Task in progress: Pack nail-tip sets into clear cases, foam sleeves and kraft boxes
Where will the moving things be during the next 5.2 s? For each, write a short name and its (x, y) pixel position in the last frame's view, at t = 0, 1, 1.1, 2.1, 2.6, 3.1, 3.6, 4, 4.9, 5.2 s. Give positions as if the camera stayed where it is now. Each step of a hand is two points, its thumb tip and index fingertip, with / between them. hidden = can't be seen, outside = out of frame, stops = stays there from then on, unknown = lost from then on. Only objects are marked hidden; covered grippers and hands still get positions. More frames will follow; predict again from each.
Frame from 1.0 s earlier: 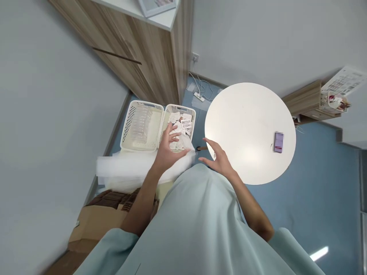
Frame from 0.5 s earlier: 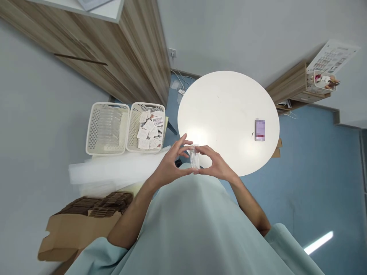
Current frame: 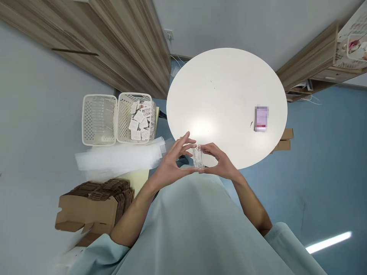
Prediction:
clear plastic case: (198, 157) (216, 145) (211, 148) (133, 163) (154, 157) (191, 159) (213, 160) (218, 155) (198, 159) (195, 157)
nail-tip set card: hidden hidden hidden (179, 143) (186, 145) (193, 166) (213, 169) (218, 164) (198, 161) (195, 157)
left hand: (199, 170)/(189, 132) (200, 149)/(190, 132) (199, 152)/(191, 133) (139, 162)/(139, 152) (157, 155)/(160, 146) (186, 154)/(188, 146) (203, 154)/(204, 145) (206, 151)/(208, 142) (190, 143)/(195, 139) (192, 147)/(195, 137)
right hand: (198, 172)/(197, 145) (223, 138)/(223, 144) (218, 139)/(218, 144) (185, 144)/(185, 138) (195, 142)/(196, 141) (200, 159)/(204, 156) (213, 160)/(213, 157) (217, 156)/(217, 153) (209, 150)/(208, 148) (202, 163)/(209, 156)

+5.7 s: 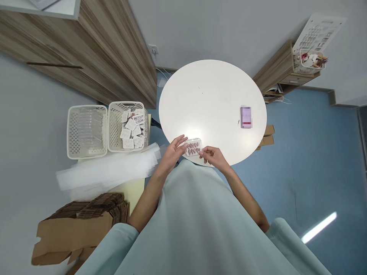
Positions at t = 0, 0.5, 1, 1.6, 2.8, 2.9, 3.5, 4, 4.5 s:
clear plastic case: (193, 147) (189, 144) (180, 141) stops
nail-tip set card: (193, 148) (189, 145) (181, 141) stops
white foam sleeve: (108, 170) (108, 170) (108, 170) (108, 170) (111, 171) (110, 172) (88, 175) (180, 142) (205, 136)
left hand: (187, 144)/(186, 136) (183, 151)/(182, 145) (176, 146)/(175, 143) (173, 148)/(173, 146) (108, 176)/(112, 173) (103, 178)/(109, 175) (93, 176)/(97, 173) (173, 143)/(168, 136) (216, 141)/(213, 135)
right hand: (198, 152)/(201, 156) (193, 150)/(196, 153) (185, 146)/(185, 149) (184, 145)/(187, 151) (131, 166)/(134, 167) (127, 167)/(131, 167) (100, 165)/(111, 162) (185, 155)/(188, 155) (229, 139)/(218, 147)

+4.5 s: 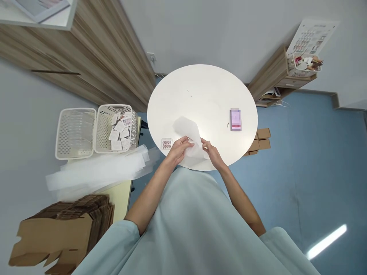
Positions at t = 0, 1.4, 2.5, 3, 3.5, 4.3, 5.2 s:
clear plastic case: (167, 144) (167, 144) (167, 144) (167, 144) (168, 145) (190, 149) (186, 150)
nail-tip set card: (167, 144) (167, 144) (167, 144) (167, 144) (168, 146) (191, 149) hidden
white foam sleeve: (190, 139) (186, 136) (193, 131) (193, 131) (193, 130) (197, 130) (187, 121)
left hand: (195, 144)/(194, 138) (173, 144)/(173, 137) (180, 142)/(181, 141) (178, 139)/(180, 134) (166, 151)/(171, 142) (187, 155)/(192, 144) (183, 149)/(183, 150)
right hand: (207, 142)/(198, 150) (198, 140)/(198, 137) (204, 135)/(211, 133) (208, 147)/(211, 146) (207, 147)/(211, 147) (209, 155)/(210, 157) (183, 157)/(184, 160)

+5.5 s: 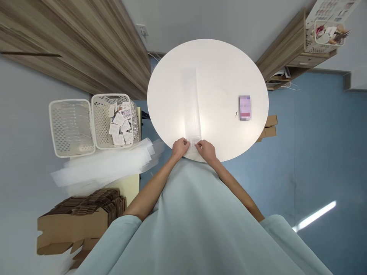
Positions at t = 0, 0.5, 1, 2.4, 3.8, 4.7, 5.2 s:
clear plastic case: (194, 143) (194, 143) (194, 143) (191, 131) (190, 133) (192, 136) (191, 141)
white foam sleeve: (192, 111) (191, 112) (192, 112) (188, 110) (189, 113) (190, 121) (191, 125)
left hand: (188, 143)/(188, 144) (187, 143)/(187, 143) (198, 155)/(198, 142) (189, 134)/(183, 132) (187, 136)/(186, 139) (187, 143)/(191, 133) (187, 143)/(187, 138)
right hand: (196, 144)/(197, 147) (199, 142)/(200, 143) (199, 142)/(200, 144) (197, 132)/(198, 132) (196, 133)/(196, 136) (194, 144)/(191, 132) (196, 142)/(195, 138)

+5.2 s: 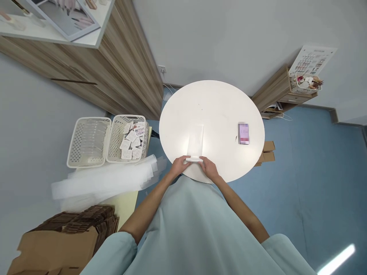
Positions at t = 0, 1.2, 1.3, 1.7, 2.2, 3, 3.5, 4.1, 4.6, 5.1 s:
clear plastic case: (194, 160) (193, 166) (193, 165) (195, 155) (197, 152) (196, 154) (194, 155) (179, 159) stops
white foam sleeve: (196, 145) (195, 155) (195, 155) (195, 149) (198, 147) (196, 154) (194, 155) (179, 159) stops
left hand: (191, 161)/(191, 157) (193, 172)/(194, 161) (194, 169)/(193, 161) (193, 155)/(188, 158) (193, 157)/(199, 151) (194, 155)/(190, 158) (192, 156)/(185, 154) (175, 165)/(172, 161) (144, 203)/(144, 199) (89, 266)/(88, 260)
right hand: (199, 161)/(198, 158) (195, 173)/(195, 163) (195, 170)/(195, 162) (198, 153)/(200, 159) (197, 156)/(196, 151) (201, 153)/(200, 152) (201, 156)/(198, 154) (185, 167)/(183, 160) (178, 182)/(177, 177) (126, 237)/(126, 229)

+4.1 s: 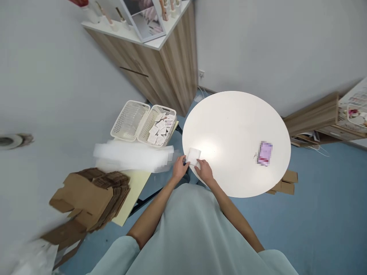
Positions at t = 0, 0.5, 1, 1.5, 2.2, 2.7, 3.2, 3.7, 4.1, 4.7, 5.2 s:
kraft box blank: (82, 199) (82, 199) (82, 199) (79, 202) (76, 204) (34, 215) (120, 189) (226, 161) (230, 162) stops
left hand: (189, 161)/(187, 157) (154, 184)/(154, 181) (100, 217)/(101, 212) (101, 215)/(106, 209) (92, 218)/(101, 211) outside/(3, 238) (106, 215)/(114, 216) (214, 178)/(225, 177) (218, 177)/(227, 176) (212, 173)/(217, 173) (214, 168)/(217, 158)
right hand: (196, 166)/(196, 159) (187, 177)/(187, 173) (133, 206)/(135, 200) (104, 222)/(106, 215) (115, 219)/(114, 212) (84, 226)/(89, 216) (148, 206)/(158, 198) (246, 183)/(245, 181) (246, 180)/(246, 177) (235, 163)/(240, 155) (229, 180)/(238, 161)

